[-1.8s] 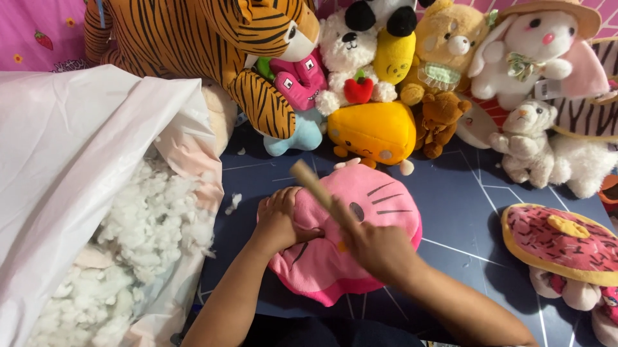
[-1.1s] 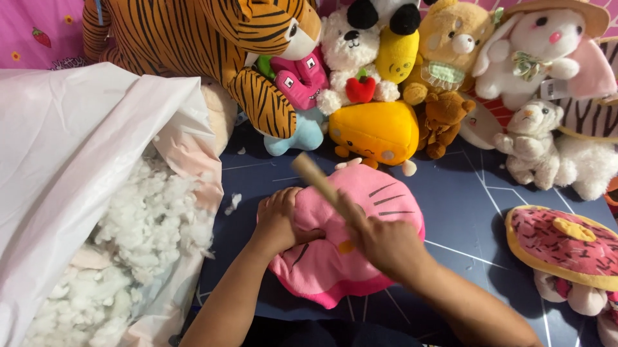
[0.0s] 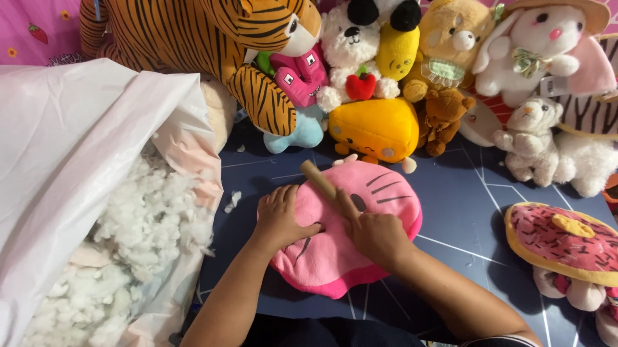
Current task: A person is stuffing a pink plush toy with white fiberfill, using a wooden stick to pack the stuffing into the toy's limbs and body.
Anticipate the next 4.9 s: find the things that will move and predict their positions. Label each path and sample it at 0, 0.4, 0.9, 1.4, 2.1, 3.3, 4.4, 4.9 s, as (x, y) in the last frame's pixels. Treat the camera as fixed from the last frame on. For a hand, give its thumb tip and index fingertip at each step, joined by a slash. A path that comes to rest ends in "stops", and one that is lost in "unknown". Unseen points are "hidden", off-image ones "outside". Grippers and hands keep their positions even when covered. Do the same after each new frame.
pink cat-face plush toy: (340, 227) (340, 229) (334, 217) (316, 193) (318, 192) (313, 190) (316, 191) (310, 191)
tan stuffing stick: (336, 200) (353, 186) (360, 167) (438, 184) (429, 223) (352, 222) (381, 199) (387, 199)
large handful of white fiberfill: hidden hidden hidden hidden (156, 195) (196, 196) (152, 234) (347, 259)
small clump of white fiberfill: hidden hidden hidden hidden hidden hidden (237, 223) (233, 251)
left hand: (320, 229)/(297, 187) (322, 231)/(299, 188) (314, 215)/(293, 178) (233, 173)/(215, 167) (147, 217)/(122, 194) (223, 219)/(189, 200) (233, 249)/(232, 240) (346, 279)/(357, 250)
right hand: (352, 226)/(350, 205) (356, 212)/(357, 178) (361, 192)/(366, 162) (406, 208)/(396, 177) (394, 232)/(387, 205) (337, 231)/(331, 211) (358, 196)/(365, 174) (367, 191)/(373, 172)

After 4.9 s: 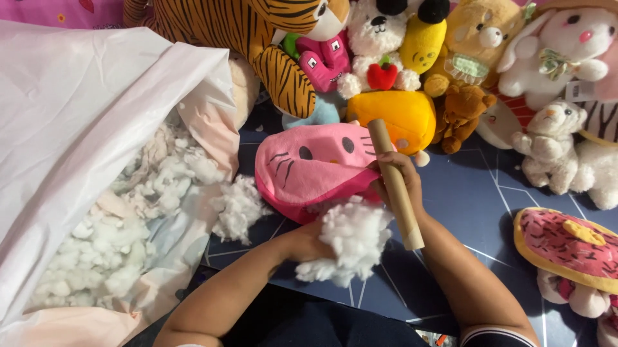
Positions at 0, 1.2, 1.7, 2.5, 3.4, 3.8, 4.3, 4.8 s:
pink cat-face plush toy: (321, 172) (322, 164) (320, 164) (321, 163) (331, 175) (342, 205) (362, 178) (362, 179)
tan stuffing stick: (395, 184) (369, 209) (375, 205) (378, 210) (413, 200) (425, 201) (395, 228) (390, 222)
small clump of white fiberfill: (238, 208) (238, 208) (238, 208) (325, 232) (323, 209) hidden hidden hidden
left hand: (347, 257)/(360, 231) (339, 205)/(330, 184) (273, 218)/(243, 178) (342, 221)/(346, 216) (325, 232)/(318, 230) (341, 249)/(350, 245) (357, 229)/(358, 229) (314, 188)/(305, 149)
right hand: (376, 176)/(384, 156) (351, 198)/(350, 190) (356, 194)/(359, 186) (358, 198)/(361, 192) (389, 190)/(407, 182) (394, 180)/(412, 168) (355, 231)/(363, 202) (366, 211)/(361, 195)

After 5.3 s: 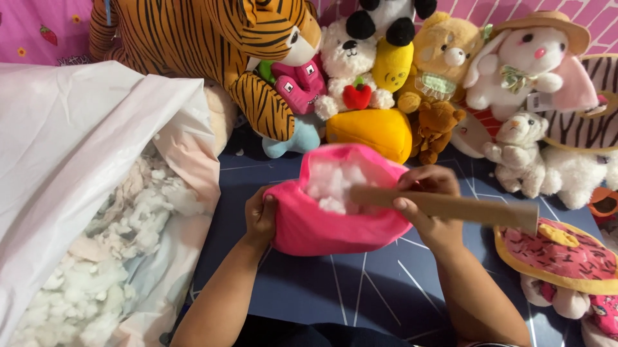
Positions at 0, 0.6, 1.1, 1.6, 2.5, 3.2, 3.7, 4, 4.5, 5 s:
tan stuffing stick: (439, 205) (466, 206) (365, 189) (344, 195) (369, 195) (378, 221) (367, 187) (398, 186) (445, 204) (407, 196)
left hand: (268, 194)/(288, 189) (274, 205)/(291, 190) (265, 199)/(285, 193) (266, 209)/(287, 195) (259, 202)/(281, 197) (260, 205)/(286, 202) (262, 198)/(282, 197) (260, 199)/(280, 198) (269, 206)/(284, 198) (263, 207)/(288, 206)
right hand: (395, 201)/(405, 187) (443, 209)/(473, 182) (343, 202)/(346, 197) (351, 206)/(359, 192) (363, 199)/(349, 209) (379, 231)/(365, 217) (362, 189)/(358, 197) (394, 195)/(377, 188) (455, 212)/(472, 192) (395, 189)/(374, 186)

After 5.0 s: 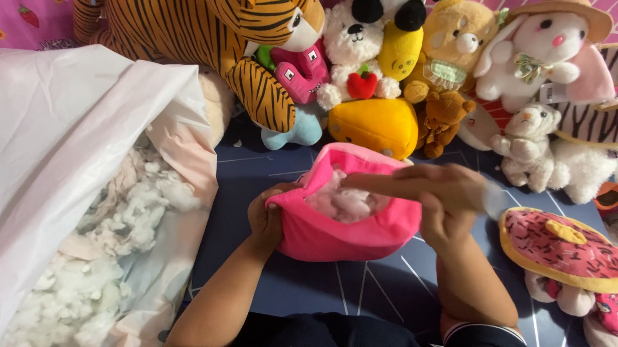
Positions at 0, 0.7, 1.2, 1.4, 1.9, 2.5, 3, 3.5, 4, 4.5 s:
tan stuffing stick: (420, 190) (423, 182) (484, 194) (388, 178) (435, 191) (416, 183) (442, 199) (434, 196) (431, 186) (412, 194)
right hand: (408, 182)/(384, 178) (407, 190)/(408, 178) (488, 195)/(500, 177) (386, 185)/(379, 175) (452, 202)/(440, 182) (414, 188)/(411, 168) (435, 197)/(431, 185) (401, 195)/(388, 191) (409, 186)/(395, 179) (414, 193)/(405, 178)

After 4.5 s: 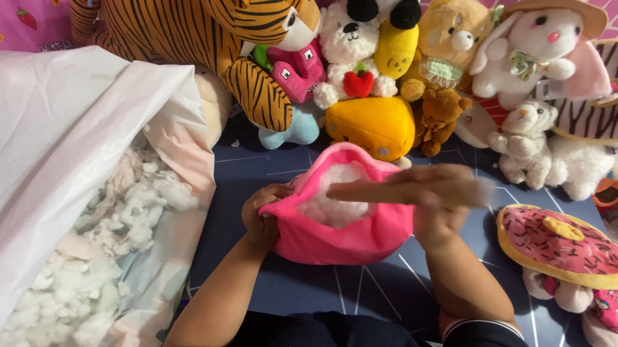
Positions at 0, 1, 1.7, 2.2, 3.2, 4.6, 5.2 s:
pink cat-face plush toy: (340, 208) (340, 210) (343, 212) (339, 212) (323, 200) (338, 208) (337, 209)
tan stuffing stick: (408, 193) (388, 186) (398, 212) (387, 210) (370, 176) (345, 195) (339, 200)
left hand: (266, 211)/(283, 202) (267, 213)/(284, 202) (270, 220)/(288, 208) (270, 218)/(289, 207) (250, 206)/(264, 195) (268, 220)/(283, 205) (270, 219)/(284, 206)
right hand: (409, 192)/(400, 178) (402, 179)/(381, 181) (398, 213)/(443, 186) (386, 210)/(395, 200) (363, 177)/(377, 163) (351, 189)/(376, 164) (333, 203)/(347, 183)

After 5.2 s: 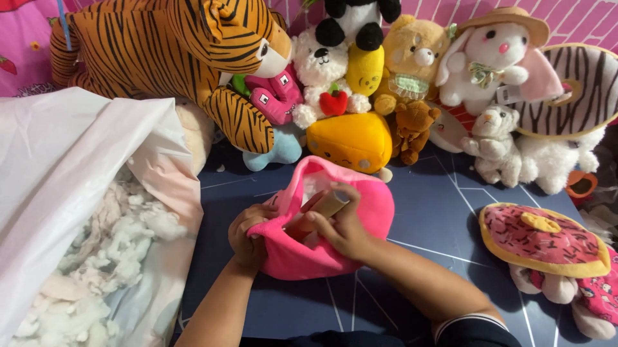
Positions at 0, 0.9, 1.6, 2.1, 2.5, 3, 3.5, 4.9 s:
tan stuffing stick: (321, 211) (340, 200) (332, 197) (336, 180) (345, 214) (342, 223) (367, 216) (327, 225)
right hand: (316, 215)/(327, 194) (332, 199)/(331, 188) (320, 201)/(325, 183) (329, 191)/(331, 165) (334, 223)/(319, 199) (334, 225)/(362, 196) (325, 212)/(314, 210) (322, 232)/(331, 210)

